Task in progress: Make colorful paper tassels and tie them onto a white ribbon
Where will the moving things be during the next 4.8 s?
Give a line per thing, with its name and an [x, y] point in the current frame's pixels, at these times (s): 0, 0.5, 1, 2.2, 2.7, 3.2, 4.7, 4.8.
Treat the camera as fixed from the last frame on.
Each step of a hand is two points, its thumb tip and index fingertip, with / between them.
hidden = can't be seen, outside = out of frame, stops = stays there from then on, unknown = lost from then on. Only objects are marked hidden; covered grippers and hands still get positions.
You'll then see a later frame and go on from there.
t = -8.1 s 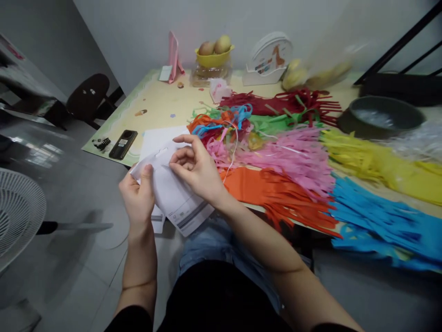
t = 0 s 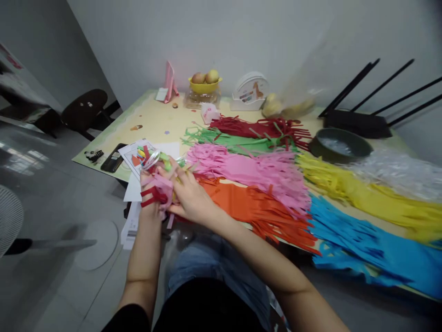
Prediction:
white printed packaging pouch: [140, 157] [140, 157] [145, 158] [159, 163] [160, 165] [177, 168] [284, 238] [280, 242]
multicolored tassel garland on white ribbon: [163, 183] [180, 184] [179, 187] [173, 191] hidden hidden hidden hidden
right hand: [165, 197]/[160, 170] [194, 181]/[188, 184] [187, 184]/[179, 182] [169, 180]/[169, 178] unknown

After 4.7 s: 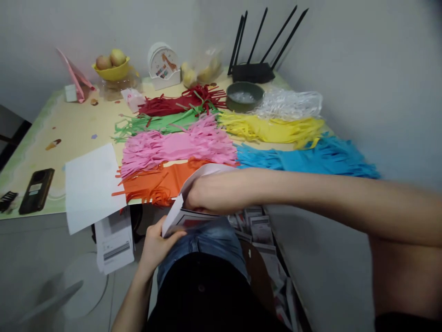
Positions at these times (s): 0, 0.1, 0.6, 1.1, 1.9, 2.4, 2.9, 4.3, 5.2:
white printed packaging pouch: [197, 207] [194, 213] [200, 220] [191, 210] [179, 193] [189, 207] [189, 211] [193, 217] [193, 221]
left hand: [185, 231]/[179, 230] [184, 231]/[178, 228] [195, 234]/[190, 224] [189, 226]/[181, 219] [179, 211]/[167, 201] [165, 196]/[157, 179] [163, 195]/[159, 193] [175, 194]/[170, 194] [173, 198]/[177, 196]
right hand: [196, 207]/[198, 215] [202, 202]/[207, 217] [193, 215]/[189, 229] [198, 188]/[180, 198] [203, 180]/[210, 156] [208, 185]/[209, 175] [212, 185]/[209, 184] [208, 190]/[203, 190] [209, 194]/[201, 192]

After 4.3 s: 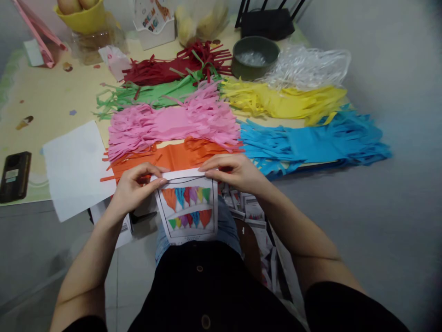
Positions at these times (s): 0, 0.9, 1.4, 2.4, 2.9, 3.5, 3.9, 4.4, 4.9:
white printed packaging pouch: [188, 206] [188, 210] [188, 211] [120, 232] [88, 257] [96, 240] [87, 240] [85, 242] [91, 243]
white glossy sticker sheet: [77, 170] [77, 170] [77, 170] [77, 170] [76, 179] [75, 179] [65, 179] [70, 178] [70, 178]
left hand: [167, 181]/[161, 180] [164, 186]/[170, 183] [163, 194]/[171, 189] [111, 222]/[115, 214] [84, 231]/[87, 230] [96, 213]/[102, 212] [89, 212]/[94, 211] stops
right hand: [205, 175]/[199, 174] [206, 180]/[197, 178] [211, 185]/[199, 184] [131, 209]/[122, 209] [106, 190]/[107, 191] [119, 185]/[122, 184] [107, 184]/[106, 181] [107, 185]/[103, 182] [74, 181]/[62, 180]

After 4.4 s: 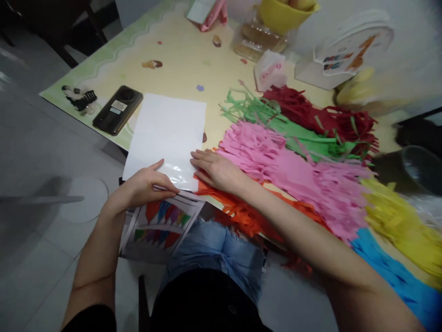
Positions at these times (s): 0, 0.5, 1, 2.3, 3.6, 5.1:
white printed packaging pouch: [160, 226] [158, 228] [162, 230] [161, 229] outside outside
left hand: [177, 196]/[177, 198] [174, 193]/[174, 194] [174, 194]/[176, 192] [170, 188]/[169, 187] [344, 274]/[336, 267] [341, 283]/[348, 271]
right hand: [195, 172]/[189, 165] [168, 144]/[157, 134] [127, 151]/[121, 153] [140, 134]/[135, 122] [369, 285]/[398, 265] [402, 316]/[370, 293]

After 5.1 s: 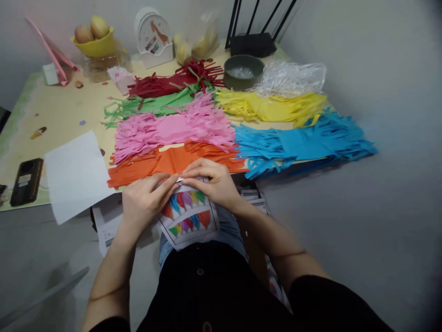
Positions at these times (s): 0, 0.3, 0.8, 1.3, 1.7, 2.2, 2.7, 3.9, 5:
white printed packaging pouch: [188, 212] [189, 209] [194, 187] [190, 183] [193, 188] [197, 191] [199, 191] hidden hidden
left hand: [175, 187]/[178, 178] [177, 183]/[179, 173] [185, 172]/[175, 159] [186, 187]/[174, 181] [188, 197]/[179, 185] [188, 200]/[182, 191] [190, 197]/[183, 189] [159, 159]/[160, 156] [105, 180]/[92, 173]
right hand: [180, 182]/[180, 181] [188, 187]/[189, 159] [195, 194]/[196, 173] [200, 192]/[204, 170] [222, 163]/[215, 155] [227, 174]/[229, 163] [231, 174]/[230, 171] [280, 176]/[276, 172] [193, 173]/[191, 175]

